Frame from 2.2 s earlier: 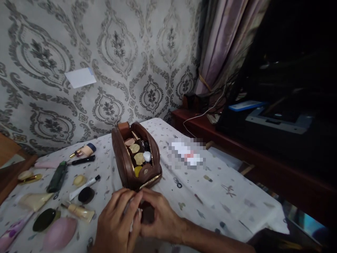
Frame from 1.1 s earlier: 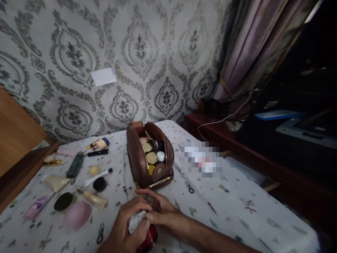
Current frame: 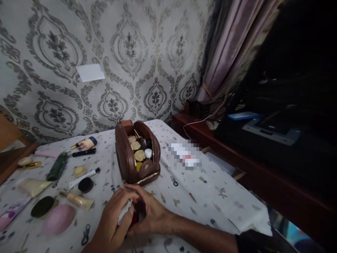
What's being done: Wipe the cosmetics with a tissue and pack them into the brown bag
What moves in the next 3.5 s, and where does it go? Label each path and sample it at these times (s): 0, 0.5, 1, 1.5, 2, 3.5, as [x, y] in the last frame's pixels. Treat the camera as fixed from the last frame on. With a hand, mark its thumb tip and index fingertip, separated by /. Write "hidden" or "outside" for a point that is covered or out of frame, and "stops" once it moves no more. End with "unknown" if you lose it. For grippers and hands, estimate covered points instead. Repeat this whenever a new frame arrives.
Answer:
white tissue: [125, 211] [130, 214] [123, 199] [116, 196] [123, 203] hidden
red jar with amber lid: [134, 216] [139, 202] [132, 194] [131, 205] [133, 202] hidden
left hand: [132, 206]/[139, 199] [130, 211]/[137, 192] [131, 200]/[125, 181] [118, 190]/[126, 186] [123, 189]/[130, 183] [116, 164]/[133, 157]
right hand: [127, 248]/[123, 186] [131, 218]/[125, 186] [134, 209]/[129, 185] [136, 218]/[129, 188] [132, 217]/[130, 187] [132, 155]/[128, 152]

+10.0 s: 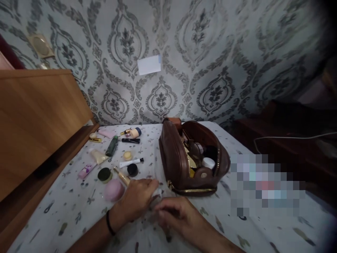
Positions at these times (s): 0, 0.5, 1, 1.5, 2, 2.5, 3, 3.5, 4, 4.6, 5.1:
small gold bottle: [126, 132] [126, 132] [126, 132] [126, 132] [126, 132] [126, 132] [126, 132] [128, 130] [132, 144] [145, 179] [148, 187]
left hand: [158, 192]/[156, 191] [133, 165]/[132, 178] [104, 157]/[109, 156] [113, 161]/[117, 163] [114, 161]/[117, 162] [116, 138]/[116, 138] [124, 134]/[122, 131] [125, 131]/[122, 134] unknown
right hand: [157, 211]/[152, 213] [135, 186]/[133, 189] [133, 191]/[133, 195] [131, 194]/[132, 198] [132, 195]/[132, 197] [134, 195]/[132, 197] [137, 201]/[129, 196] [136, 202]/[128, 195] [138, 195]/[141, 171] [136, 196]/[140, 199] [141, 197]/[144, 196]

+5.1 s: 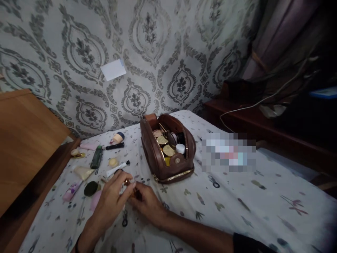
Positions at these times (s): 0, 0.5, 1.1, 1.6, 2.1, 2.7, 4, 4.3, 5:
small gold bottle: [132, 188] [121, 178] [123, 177] [128, 172] [127, 167] stops
dark green bottle: [97, 157] [97, 157] [97, 157] [97, 157] [97, 157] [95, 155] [137, 180] [136, 181] [134, 182]
small black round jar: [119, 175] [119, 175] [119, 175] [119, 175] [119, 175] [119, 175] [93, 161] [99, 158] [99, 158]
left hand: [132, 181]/[132, 183] [119, 174]/[121, 173] [120, 172]/[120, 172] [124, 165]/[121, 166] [101, 155]/[97, 156] [97, 154]/[95, 156] [93, 167]/[90, 162] [85, 184]/[94, 177] [78, 192]/[85, 187]
right hand: [128, 199]/[131, 197] [133, 197]/[127, 178] [135, 201]/[124, 190] [132, 202]/[124, 195] [133, 201]/[124, 198] [132, 197]/[125, 195] [130, 180]/[136, 182] [130, 181]/[135, 182] [128, 182]/[133, 184]

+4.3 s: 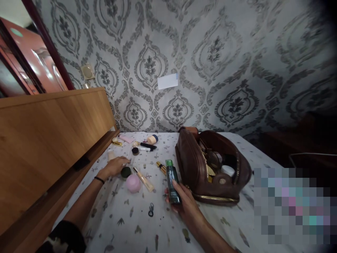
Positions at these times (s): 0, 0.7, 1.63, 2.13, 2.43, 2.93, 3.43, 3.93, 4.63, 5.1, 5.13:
dark green bottle: [173, 183] [171, 183] [173, 182] [173, 184] [172, 184] [173, 184] [172, 184] [173, 184] [158, 194] [160, 190] [160, 190]
peach jar with blue lid: [152, 140] [152, 140] [152, 140] [153, 139] [158, 139] [163, 136] [156, 138] [149, 140] stops
left hand: [121, 167]/[129, 165] [119, 170]/[123, 169] [147, 141]/[145, 137] [154, 139]/[152, 136] [150, 141]/[148, 139] [165, 138]/[165, 134] [156, 139]/[156, 135] [165, 159]/[170, 152] [154, 170]/[156, 167] [150, 160]/[154, 162] [150, 160]/[154, 162]
right hand: [170, 180]/[169, 184] [169, 180]/[167, 185] [173, 179]/[168, 186] [173, 179]/[168, 185] [172, 179]/[169, 187] [174, 178]/[169, 184] [172, 179]/[168, 185] [169, 184]/[167, 185] [155, 205]/[155, 196] [164, 189]/[162, 191] [165, 188]/[162, 191]

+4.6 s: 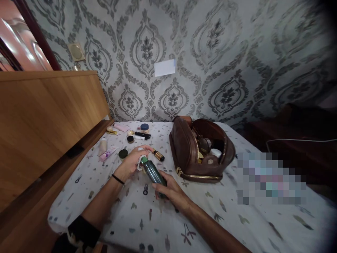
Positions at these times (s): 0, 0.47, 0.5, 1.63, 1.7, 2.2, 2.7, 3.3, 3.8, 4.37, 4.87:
white tissue: [141, 162] [141, 160] [141, 160] [154, 166] [155, 166] [154, 170] [147, 168] [152, 166] [151, 165] [157, 168] [158, 168]
dark green bottle: [153, 174] [155, 171] [155, 171] [157, 165] [159, 162] [158, 162] [152, 169] [156, 170] [155, 168] [161, 160] [160, 168]
left hand: [150, 154]/[152, 151] [146, 144]/[150, 147] [146, 144]/[150, 147] unknown
right hand: [151, 183]/[150, 177] [159, 169]/[157, 172] [160, 169]/[157, 172] [158, 172]/[153, 171] [160, 171]/[155, 168] [160, 169]/[157, 162] [152, 179]/[150, 169] [156, 175]/[150, 169] [158, 172]/[156, 170] [159, 170]/[160, 163] [163, 166]/[157, 168]

